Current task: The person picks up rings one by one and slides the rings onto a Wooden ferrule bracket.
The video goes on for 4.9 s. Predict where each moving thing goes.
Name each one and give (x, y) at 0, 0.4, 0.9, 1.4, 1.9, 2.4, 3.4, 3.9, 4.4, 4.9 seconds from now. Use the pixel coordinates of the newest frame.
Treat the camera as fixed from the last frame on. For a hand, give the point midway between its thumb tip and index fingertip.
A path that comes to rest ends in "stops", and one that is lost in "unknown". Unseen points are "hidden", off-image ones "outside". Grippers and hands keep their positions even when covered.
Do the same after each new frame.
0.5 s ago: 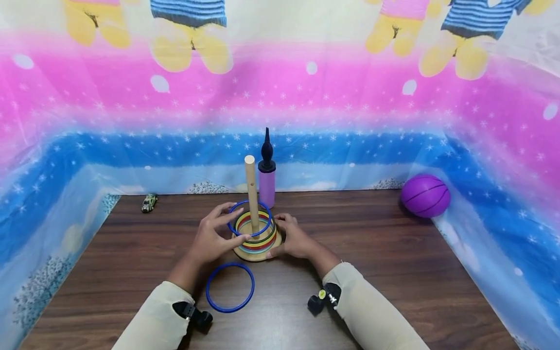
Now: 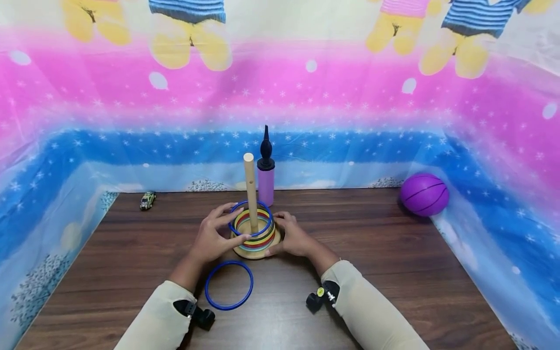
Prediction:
left hand: (242, 220) (244, 222) (245, 223) (245, 222) (244, 222) (233, 226) (226, 267) (227, 282) stops

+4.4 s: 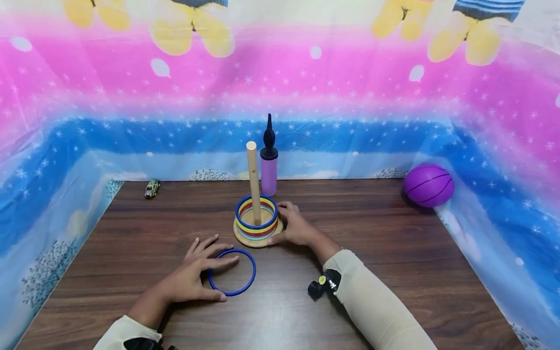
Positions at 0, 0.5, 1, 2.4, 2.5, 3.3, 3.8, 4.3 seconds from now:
blue plastic ring: (232, 272) (231, 272) (230, 263) (217, 191) (217, 183) (242, 160) (247, 176) (252, 198)
left hand: (231, 271) (230, 268) (227, 261) (216, 194) (216, 186) (238, 163) (244, 176) (247, 194)

